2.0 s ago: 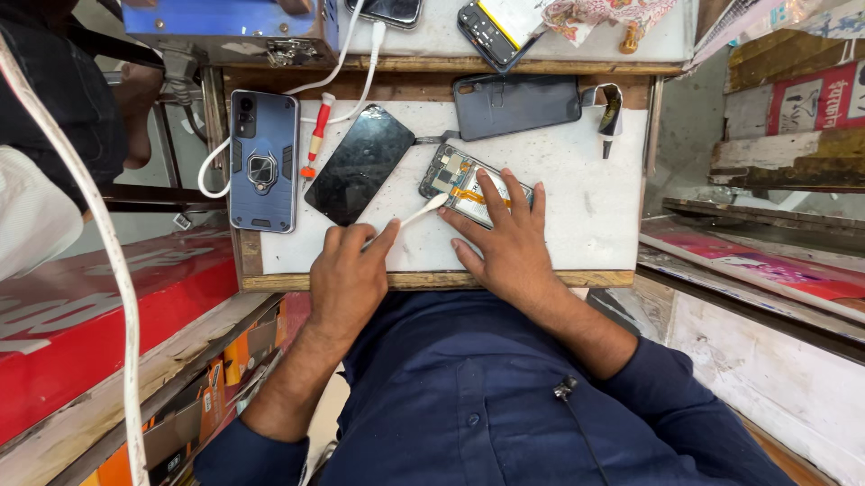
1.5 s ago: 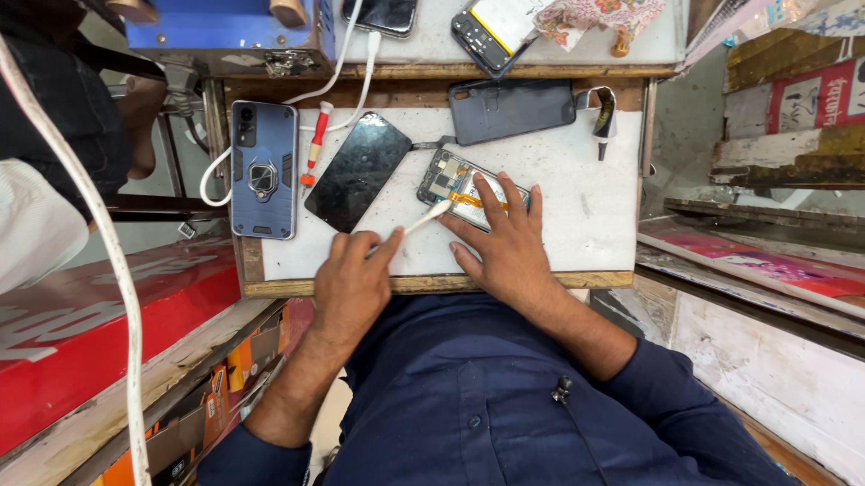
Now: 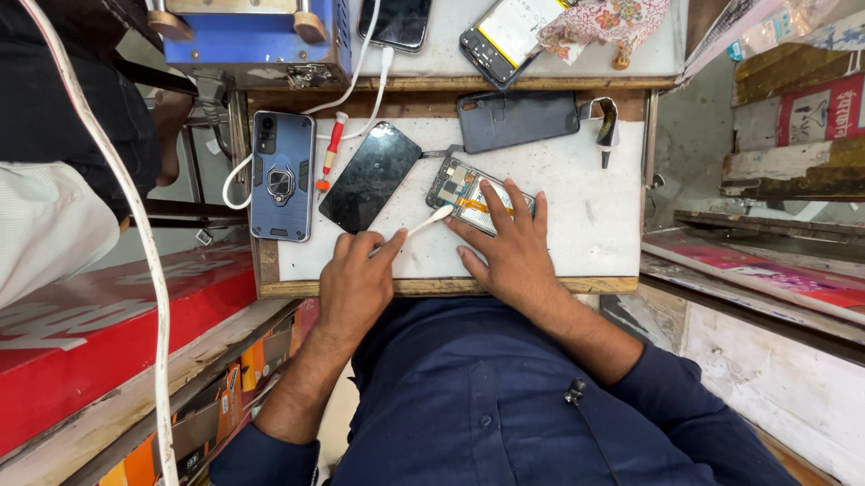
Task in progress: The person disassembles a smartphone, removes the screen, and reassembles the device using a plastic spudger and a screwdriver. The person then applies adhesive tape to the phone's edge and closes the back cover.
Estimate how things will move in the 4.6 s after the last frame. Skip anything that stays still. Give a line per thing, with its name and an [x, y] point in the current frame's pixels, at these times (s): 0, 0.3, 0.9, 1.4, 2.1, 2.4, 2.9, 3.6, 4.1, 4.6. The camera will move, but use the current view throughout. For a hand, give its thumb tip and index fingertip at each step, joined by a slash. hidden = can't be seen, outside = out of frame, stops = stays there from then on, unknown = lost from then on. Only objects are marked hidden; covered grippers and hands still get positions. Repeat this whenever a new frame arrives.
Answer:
white toothbrush: [412, 231] [415, 227] [418, 229] [409, 230] [416, 234] [417, 230] [414, 246] [433, 235] [431, 233] [440, 219]
left hand: [390, 256]/[408, 230] [389, 257]/[408, 230] [392, 260]/[410, 232] [388, 262]/[397, 233] [402, 269]/[408, 235] [403, 268]/[407, 234] [403, 279]/[407, 247] [424, 275]/[426, 238] [419, 271]/[424, 237] [423, 258]/[432, 220]

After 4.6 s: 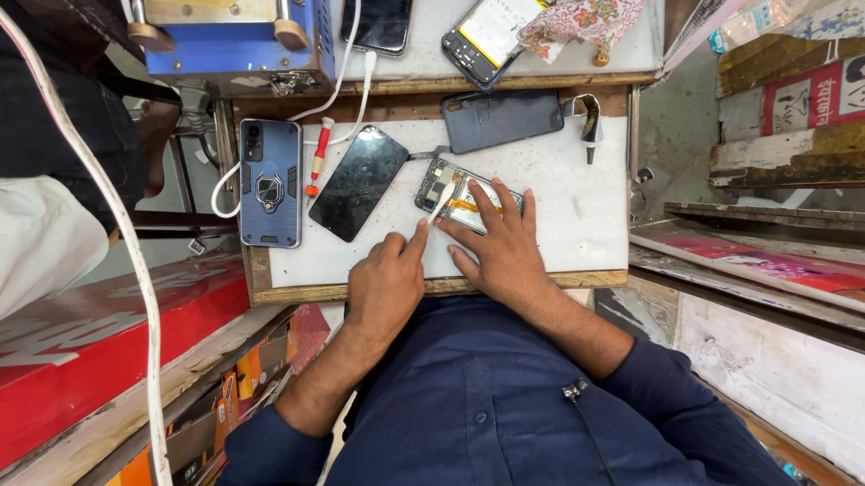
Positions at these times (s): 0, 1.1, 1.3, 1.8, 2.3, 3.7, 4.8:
white toothbrush: [431, 220] [432, 218] [426, 229] [427, 228] [434, 218] [423, 236] [435, 215]

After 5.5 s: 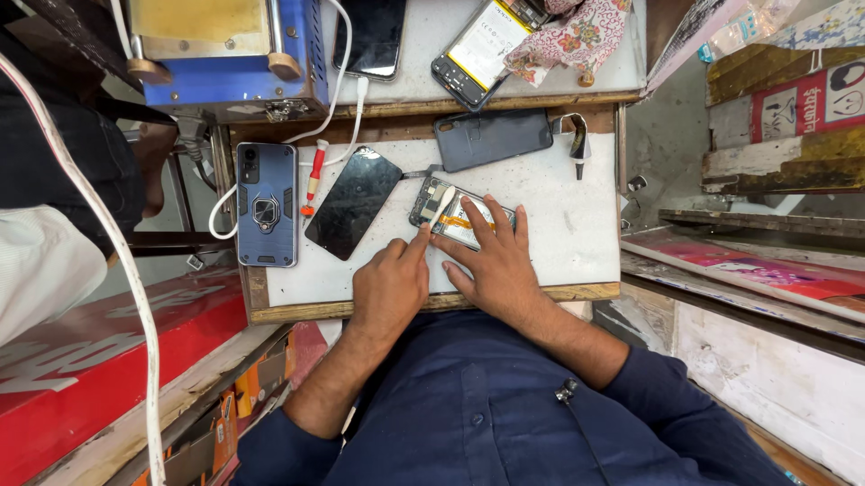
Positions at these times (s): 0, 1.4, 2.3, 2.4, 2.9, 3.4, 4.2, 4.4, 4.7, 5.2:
white toothbrush: [432, 224] [408, 262] [405, 246] [402, 245] [392, 241] [400, 235] [419, 226] [416, 223] [413, 218] [409, 212]
opened phone with orange ribbon cable: [464, 216] [462, 214] [462, 216] [463, 219] [483, 212] [460, 249] [443, 243] stops
left hand: [421, 262]/[426, 226] [395, 296]/[401, 263] [411, 265]/[413, 250] [408, 263]/[408, 247] [411, 263]/[409, 245] [415, 252]/[417, 236] [409, 239]/[409, 217] [403, 239]/[405, 215] [401, 228]/[399, 212] [399, 220]/[395, 207]
right hand: [446, 268]/[434, 239] [444, 267]/[434, 239] [469, 250]/[464, 208] [469, 252]/[462, 206] [494, 228]/[490, 197] [480, 216]/[470, 190] [470, 219]/[467, 210] stops

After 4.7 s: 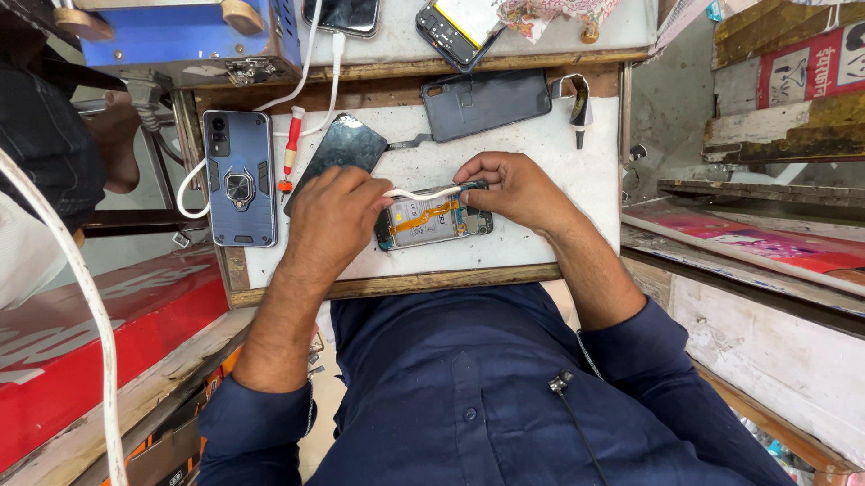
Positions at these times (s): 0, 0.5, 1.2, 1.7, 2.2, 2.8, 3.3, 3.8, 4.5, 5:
white toothbrush: [403, 193] [398, 186] [384, 184] [384, 195] [391, 196] [394, 197] [396, 198] [385, 210] [391, 214] [405, 228]
opened phone with orange ribbon cable: [434, 216] [433, 216] [431, 217] [436, 217] [437, 217] [438, 218] [439, 217] [440, 222] [436, 217] [462, 204]
left hand: [390, 203]/[387, 186] [388, 194]/[383, 180] [370, 193]/[366, 180] [386, 206]/[375, 191] [392, 209]/[383, 196] [393, 209]/[385, 197] [396, 211]/[386, 199] [403, 227]/[379, 210] [395, 224]/[379, 212] [417, 242]/[415, 233]
right hand: [461, 196]/[453, 183] [460, 196]/[453, 183] [464, 197]/[456, 182] [470, 185]/[461, 177] [465, 188]/[462, 180] [473, 188]/[463, 184] [470, 190]/[465, 173] [471, 215]/[471, 178] [471, 202]/[470, 155] [495, 163]/[510, 107]

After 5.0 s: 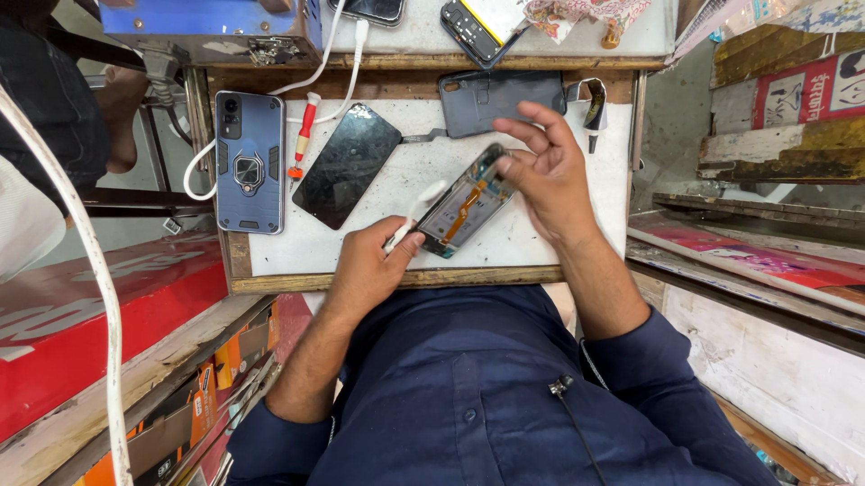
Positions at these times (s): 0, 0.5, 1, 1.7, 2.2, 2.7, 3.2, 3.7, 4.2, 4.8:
white toothbrush: [408, 224] [403, 246] [390, 218] [394, 207] [482, 202] [674, 8] hidden hidden hidden hidden
opened phone with orange ribbon cable: [468, 203] [501, 200] [485, 212] [475, 198] [476, 199] [476, 199] [477, 200] [467, 201] [457, 199] [449, 199]
small thin metal tool: hidden hidden hidden hidden hidden hidden [587, 147] [539, 207] [527, 230] hidden
left hand: [420, 239]/[418, 229] [435, 259]/[441, 245] [413, 228]/[419, 217] [404, 235]/[398, 211] [409, 243]/[393, 202] [421, 242]/[415, 213] [431, 234]/[418, 198] [415, 206]/[404, 173] [420, 212]/[415, 171] [420, 205]/[422, 181]
right hand: [504, 164]/[522, 108] [497, 169]/[471, 139] [469, 192]/[441, 165] [468, 184]/[458, 164] [541, 199]/[533, 182] [678, 23]/outside [592, 137]/[580, 116] [527, 208]/[517, 186] [507, 236]/[496, 208] [468, 210]/[465, 176]

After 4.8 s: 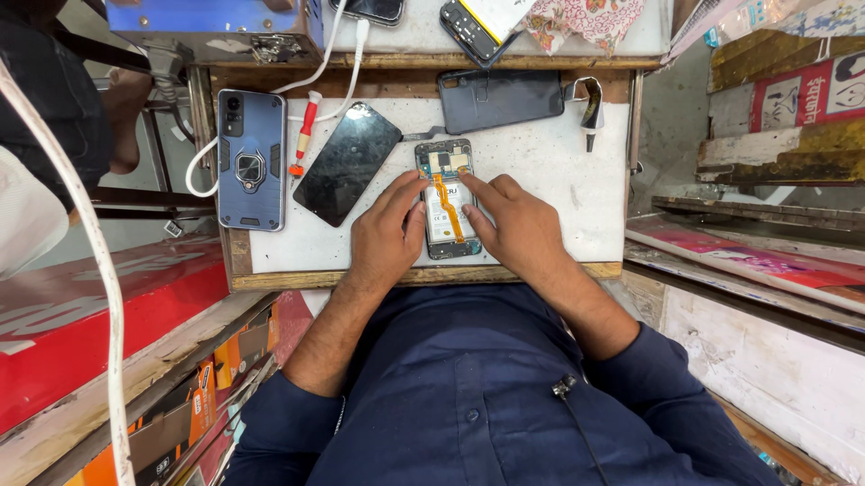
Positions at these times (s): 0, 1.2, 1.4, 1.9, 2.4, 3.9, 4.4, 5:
left hand: [420, 204]/[422, 181] [427, 210]/[428, 188] [427, 209]/[428, 187] [428, 205]/[430, 182] [428, 207]/[430, 187] [478, 250]/[456, 189] [427, 244]/[448, 209] [453, 235]/[464, 208]
right hand: [468, 209]/[465, 176] [471, 176]/[467, 167] [475, 179]/[466, 167] [478, 183]/[465, 169] [491, 194]/[472, 178] [496, 228]/[480, 210] [505, 210]/[495, 196] [508, 198]/[497, 181]

